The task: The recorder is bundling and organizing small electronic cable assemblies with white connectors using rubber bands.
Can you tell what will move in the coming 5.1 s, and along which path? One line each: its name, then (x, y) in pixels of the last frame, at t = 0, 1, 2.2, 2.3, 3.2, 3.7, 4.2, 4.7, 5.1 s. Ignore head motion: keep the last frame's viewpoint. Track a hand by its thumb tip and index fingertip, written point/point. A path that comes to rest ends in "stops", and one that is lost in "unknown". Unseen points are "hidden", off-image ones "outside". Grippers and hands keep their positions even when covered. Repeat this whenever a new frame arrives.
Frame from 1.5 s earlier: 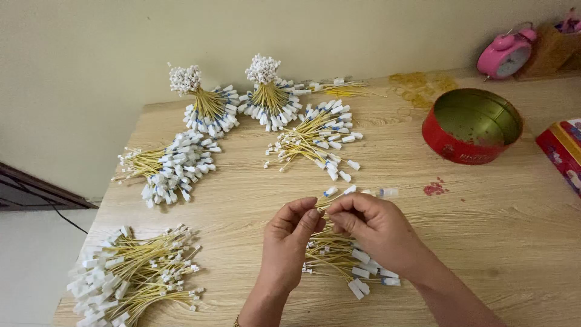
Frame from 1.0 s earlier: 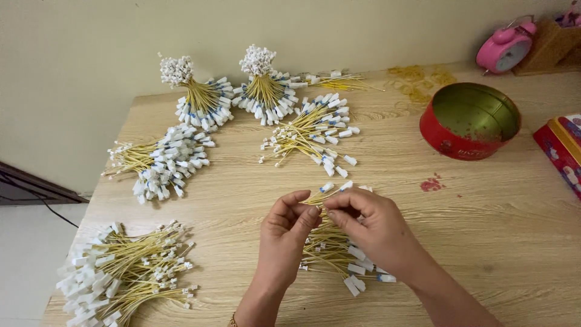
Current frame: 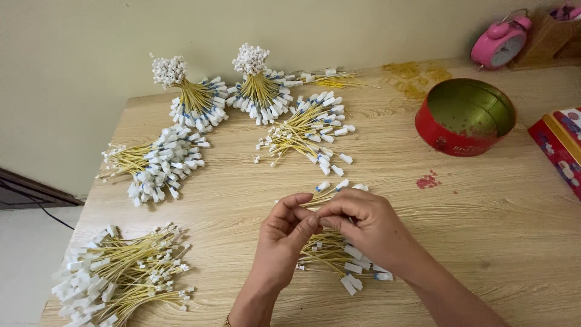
yellow cable with white connectors: hidden hidden hidden hidden (317, 152) (316, 206) (322, 211) (319, 216) (308, 220)
left hand: (315, 219)/(313, 198) (318, 220)/(315, 198) (268, 141)/(272, 125) (267, 134)/(268, 120) (278, 168)/(284, 162) (306, 211)/(302, 190) (318, 219)/(313, 196) (313, 219)/(309, 194) (305, 230)/(305, 203)
right hand: (324, 222)/(319, 215) (327, 225)/(324, 220) (459, 194)/(461, 185) (481, 205)/(483, 196) (423, 195)/(420, 191) (327, 217)/(324, 209) (326, 220)/(322, 212) (324, 223)/(319, 217) (314, 230)/(309, 225)

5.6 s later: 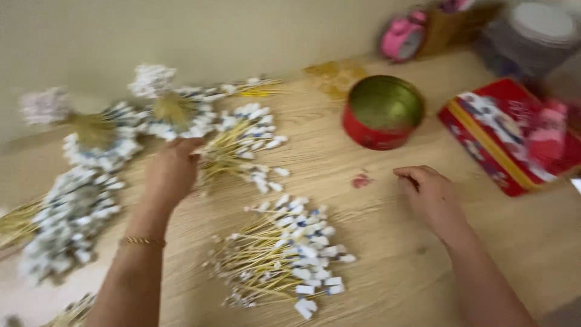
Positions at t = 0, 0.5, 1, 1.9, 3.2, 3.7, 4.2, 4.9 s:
yellow cable with white connectors: hidden hidden (241, 158) (264, 237) (260, 263) (249, 255) hidden hidden
left hand: (200, 156)/(204, 142) (219, 151)/(218, 145) (209, 169)/(203, 170) (252, 246)/(254, 237) (253, 264)/(247, 233) (239, 272)/(243, 244) (230, 162)/(231, 158) (227, 181)/(228, 174)
right hand: (400, 180)/(397, 173) (381, 184)/(382, 180) (382, 182)/(383, 178) (274, 245)/(266, 237) (268, 269)/(263, 264) (268, 260)/(263, 251) (390, 185)/(392, 179) (387, 184)/(394, 182)

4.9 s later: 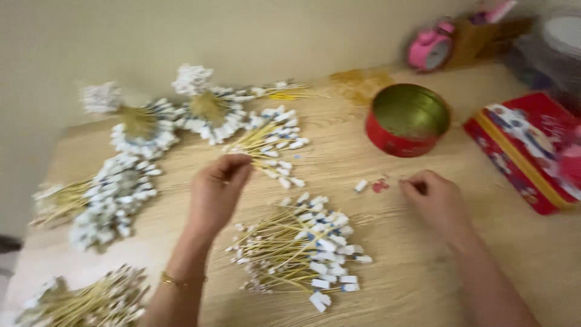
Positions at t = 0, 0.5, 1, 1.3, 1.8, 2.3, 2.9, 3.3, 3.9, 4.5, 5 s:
yellow cable with white connectors: (268, 158) (267, 197) (269, 205) (292, 199) (275, 223) (273, 229) (272, 237) (267, 245) hidden hidden hidden
left hand: (249, 169)/(250, 163) (241, 208)/(240, 205) (230, 215)/(232, 209) (255, 220)/(257, 211) (264, 231)/(264, 222) (268, 237)/(260, 218) (268, 242)/(262, 219) (264, 251)/(260, 224) (219, 182)/(218, 177) (220, 178)/(216, 172) (201, 151)/(198, 146)
right hand: (403, 185)/(411, 183) (410, 181)/(413, 177) (402, 176)/(404, 176) (339, 201)/(335, 197) (287, 237)/(280, 231) (280, 236)/(277, 228) (277, 244)/(273, 238) (275, 250)/(270, 245) (406, 181)/(406, 173) (390, 178)/(394, 175) (386, 174)/(388, 170)

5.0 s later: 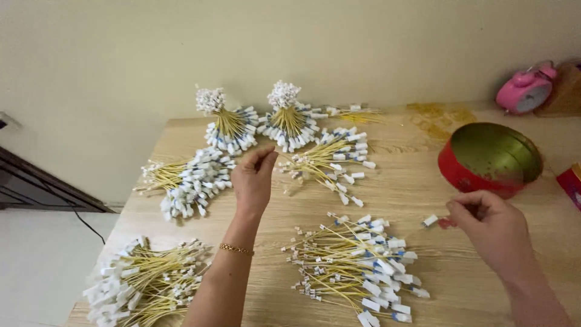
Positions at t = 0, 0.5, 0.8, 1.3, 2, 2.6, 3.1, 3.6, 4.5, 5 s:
yellow cable with white connectors: (304, 163) (278, 166) (287, 171) (307, 187) (344, 231) (333, 249) (308, 246) hidden hidden hidden
yellow cable with white connectors: hidden hidden hidden hidden hidden hidden hidden hidden (325, 192) (336, 229)
left hand: (274, 154)/(271, 148) (248, 150)/(248, 147) (255, 165)/(255, 158) (281, 189)/(277, 179) (339, 234)/(336, 213) (329, 251)/(329, 226) (295, 242)/(300, 227) (290, 168)/(292, 158) (283, 201)/(286, 195) (316, 228)/(319, 221)
right hand: (453, 208)/(454, 204) (398, 214)/(393, 204) (362, 222)/(358, 214) (349, 229)/(347, 218) (349, 237)/(350, 227) (345, 255)/(339, 250) (318, 259)/(314, 250) (476, 219)/(477, 213) (456, 209)/(460, 208) (351, 237)/(344, 228)

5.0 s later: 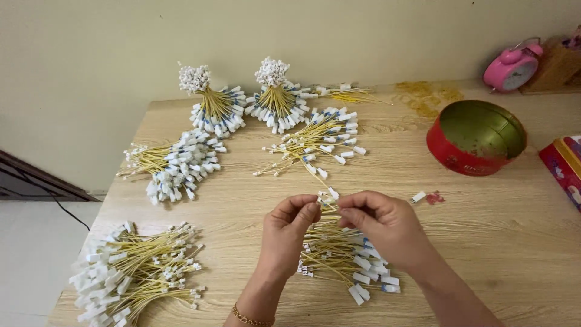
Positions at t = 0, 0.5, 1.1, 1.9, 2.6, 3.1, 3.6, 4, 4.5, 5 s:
yellow cable with white connectors: (334, 207) (329, 211) (329, 217) (304, 230) hidden hidden hidden hidden hidden hidden
yellow cable with white connectors: hidden hidden hidden hidden (288, 154) (300, 143) (326, 168) (355, 207) (331, 212) (332, 217)
left hand: (314, 206)/(317, 200) (322, 216)/(318, 199) (324, 220)/(320, 205) (298, 236)/(301, 220) (267, 149)/(267, 144) (271, 123)/(268, 125) (278, 166)/(282, 160) (323, 212)/(324, 202) (322, 218)/(321, 207) (326, 223)/(325, 207)
right hand: (349, 213)/(341, 206) (332, 217)/(332, 210) (333, 222)/(334, 217) (314, 241)/(309, 233) (458, 207)/(459, 201) (448, 204)/(452, 203) (446, 200)/(450, 200) (395, 216)/(389, 209) (340, 224)/(336, 215) (337, 224)/(338, 216)

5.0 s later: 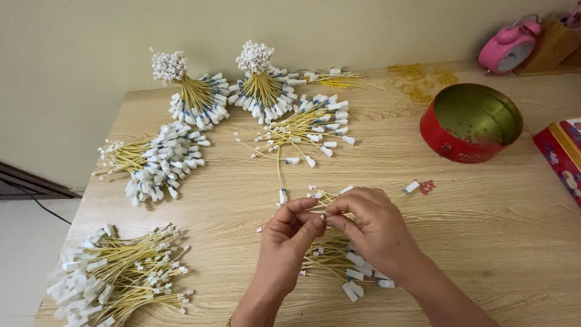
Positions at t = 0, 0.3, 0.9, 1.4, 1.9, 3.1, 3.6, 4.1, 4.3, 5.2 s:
yellow cable with white connectors: (324, 214) (323, 216) (297, 239) hidden hidden hidden hidden hidden hidden hidden
yellow cable with white connectors: (261, 153) (261, 153) (261, 153) (266, 156) (266, 151) (309, 217) (315, 229) (309, 251) (299, 258) hidden
left hand: (318, 221)/(316, 203) (318, 220)/(315, 201) (297, 246)/(297, 225) (240, 149)/(244, 140) (231, 163)/(230, 154) (306, 227)/(304, 206) (313, 236)/(310, 210) (309, 260)/(306, 230) (301, 268)/(301, 243) (282, 147)/(274, 140)
right hand: (329, 222)/(330, 213) (327, 223)/(326, 216) (307, 251)/(301, 241) (447, 193)/(448, 184) (435, 194)/(437, 191) (322, 232)/(319, 222) (322, 238)/(322, 230) (321, 261)/(319, 253) (309, 267)/(306, 259) (463, 212)/(466, 204)

